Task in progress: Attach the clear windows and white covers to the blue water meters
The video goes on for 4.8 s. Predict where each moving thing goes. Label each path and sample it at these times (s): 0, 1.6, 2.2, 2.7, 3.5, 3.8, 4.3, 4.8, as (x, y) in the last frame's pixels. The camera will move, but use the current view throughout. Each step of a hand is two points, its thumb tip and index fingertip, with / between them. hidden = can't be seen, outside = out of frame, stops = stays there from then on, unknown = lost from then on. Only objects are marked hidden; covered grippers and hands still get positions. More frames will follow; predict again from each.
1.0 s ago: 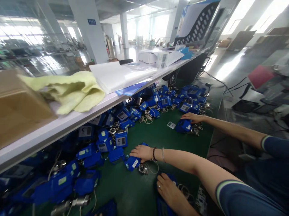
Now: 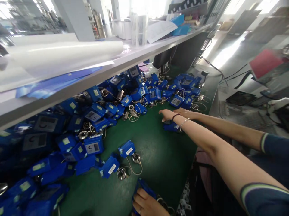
blue water meter: hidden outside outside outside outside outside outside (122, 160)
blue water meter: outside outside outside outside outside outside (139, 139) (164, 129)

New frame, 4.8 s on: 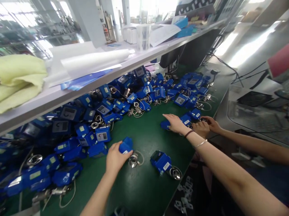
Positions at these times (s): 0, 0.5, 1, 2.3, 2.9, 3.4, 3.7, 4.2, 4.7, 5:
blue water meter: hidden hidden outside (152, 131) (152, 131) hidden hidden hidden hidden hidden
blue water meter: (126, 146) (156, 129) hidden (174, 133) (174, 133) hidden hidden hidden hidden hidden
blue water meter: (166, 125) (181, 123) (181, 123) (181, 123) (181, 123) hidden hidden hidden hidden hidden
blue water meter: (161, 162) (161, 162) hidden (162, 163) (150, 185) outside outside outside stops
left hand: (130, 151)/(122, 143) (157, 134)/(151, 127) outside (156, 152)/(147, 144) (135, 194)/(147, 191) unknown
right hand: (170, 125)/(163, 116) (163, 138)/(165, 132) unknown

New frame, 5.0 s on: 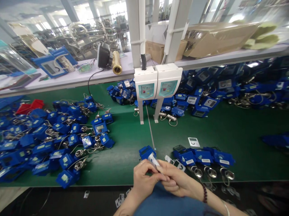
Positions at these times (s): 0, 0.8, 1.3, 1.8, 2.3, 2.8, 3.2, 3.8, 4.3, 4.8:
white meter cover with window: (154, 161) (156, 165) (165, 158) (153, 161) (160, 164) (158, 182) (158, 183) (158, 184) (158, 184) (160, 179)
white backing paper: hidden hidden hidden hidden (159, 176) (151, 190) (152, 189) outside hidden hidden
left hand: (166, 171)/(156, 177) (166, 175)/(157, 180) (158, 170)/(162, 171) (156, 167)/(157, 174) (160, 182)/(163, 187) (147, 182)/(146, 190) (149, 182)/(149, 191) (175, 210)/(170, 215) (141, 212)/(138, 202) (160, 181)/(157, 178)
right hand: (157, 167)/(157, 169) (159, 172)/(160, 173) (163, 164)/(166, 168) (158, 169)/(159, 165) (164, 161)/(165, 168) (163, 188)/(164, 194) (162, 196)/(167, 202) (160, 189)/(164, 198) (162, 175)/(169, 187) (164, 180)/(159, 183)

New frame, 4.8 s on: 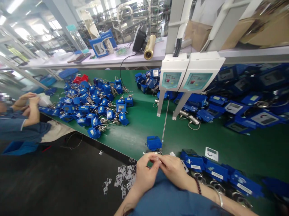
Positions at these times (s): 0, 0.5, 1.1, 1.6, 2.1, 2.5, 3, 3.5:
blue water meter: (154, 143) (154, 143) (162, 139) (182, 155) (188, 160) (195, 168) (197, 175) (196, 177)
white meter cover with window: (157, 157) (167, 149) (204, 131) (190, 119) (210, 167) (201, 175) (203, 181) (204, 187)
left hand: (156, 158)/(155, 155) (137, 155)/(136, 153) (159, 139)/(151, 133) (179, 172)/(165, 135) (191, 176)/(172, 142) (192, 184)/(177, 150) (195, 191)/(179, 157) (189, 190)/(188, 182)
right hand: (159, 159)/(155, 160) (171, 150)/(167, 148) (197, 145)/(198, 139) (196, 151)/(189, 126) (229, 172)/(219, 150) (218, 178)/(209, 171) (222, 185)/(211, 179) (221, 184)/(210, 183)

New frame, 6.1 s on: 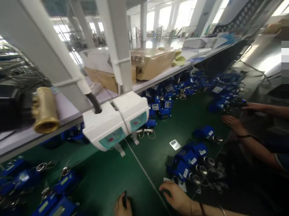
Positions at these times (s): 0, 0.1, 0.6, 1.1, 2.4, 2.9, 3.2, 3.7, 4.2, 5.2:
white meter cover with window: (168, 187) (171, 183) (170, 151) (230, 174) (209, 214) (212, 206) (206, 199) (216, 215) outside (216, 208)
white backing paper: hidden hidden hidden hidden hidden (199, 204) (205, 208) outside outside hidden
left hand: (125, 196)/(127, 192) (144, 174)/(145, 172) (171, 150)/(166, 148) (275, 193)/(237, 192) outside outside outside outside (214, 214)/outside outside
right hand: (165, 194)/(158, 192) (180, 183)/(173, 183) (222, 169)/(213, 168) (237, 173)/(227, 182) outside (218, 199)/outside (216, 192)/(211, 203) (227, 205)/(222, 215) outside (216, 200)/(215, 205)

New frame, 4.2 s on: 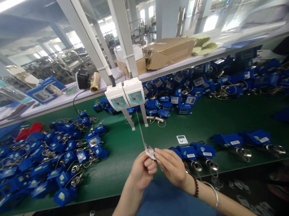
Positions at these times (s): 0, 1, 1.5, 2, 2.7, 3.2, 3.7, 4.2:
blue water meter: (173, 154) (173, 154) (173, 154) (173, 155) (152, 161) (144, 171) (147, 173) (152, 177)
white meter cover with window: (150, 151) (161, 156) (175, 167) (167, 153) (154, 131) (160, 175) (155, 177) (157, 182)
left hand: (152, 150)/(147, 159) (129, 210)/(133, 199) (167, 167)/(166, 172) (172, 147)/(170, 151) (155, 181)/(134, 152) (151, 188)/(129, 162) (154, 194)/(131, 167) (151, 197)/(140, 184)
right hand: (161, 161)/(154, 154) (164, 154)/(161, 154) (174, 161)/(172, 156) (200, 144)/(196, 143) (158, 155)/(158, 134) (168, 163)/(163, 147) (161, 166)/(158, 163) (162, 168)/(160, 161)

